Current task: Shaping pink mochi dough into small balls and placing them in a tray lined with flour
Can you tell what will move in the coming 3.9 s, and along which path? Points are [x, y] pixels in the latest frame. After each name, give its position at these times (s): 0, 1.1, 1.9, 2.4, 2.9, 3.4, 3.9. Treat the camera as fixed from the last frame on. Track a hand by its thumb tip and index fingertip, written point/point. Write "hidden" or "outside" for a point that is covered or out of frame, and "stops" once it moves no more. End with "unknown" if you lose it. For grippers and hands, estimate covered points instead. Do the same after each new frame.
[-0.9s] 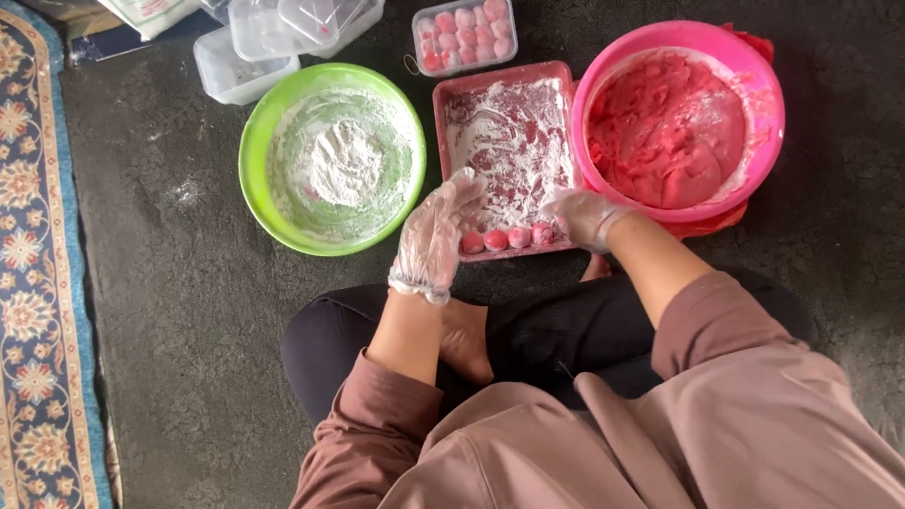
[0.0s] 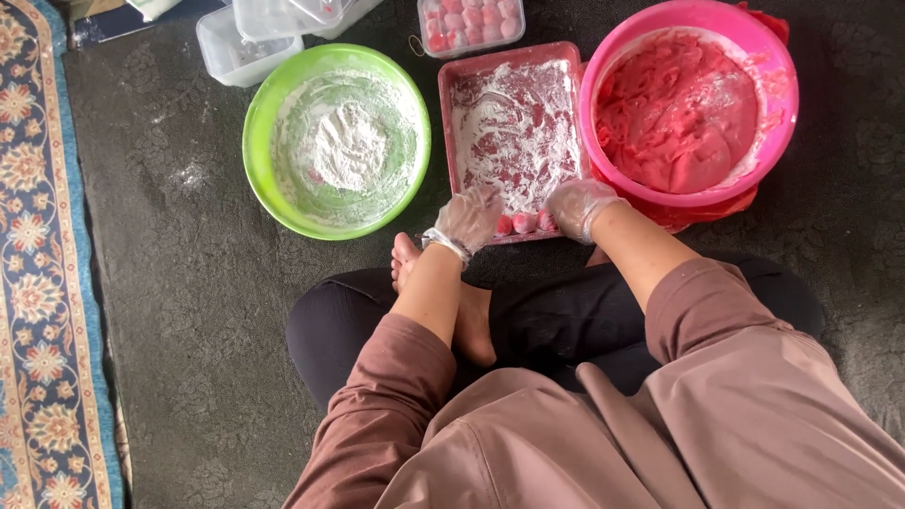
left hand: [505, 201]/[505, 193] [508, 173]/[506, 173] [502, 168]/[502, 173] [500, 174]/[504, 176] [499, 171]/[502, 173] [496, 174]/[503, 185] [495, 170]/[502, 173]
right hand: [565, 208]/[560, 210] [619, 146]/[618, 146] [630, 170]/[660, 124] [671, 161]/[680, 142] [677, 167]/[660, 160] [686, 165]/[678, 139] [685, 166]/[665, 166]

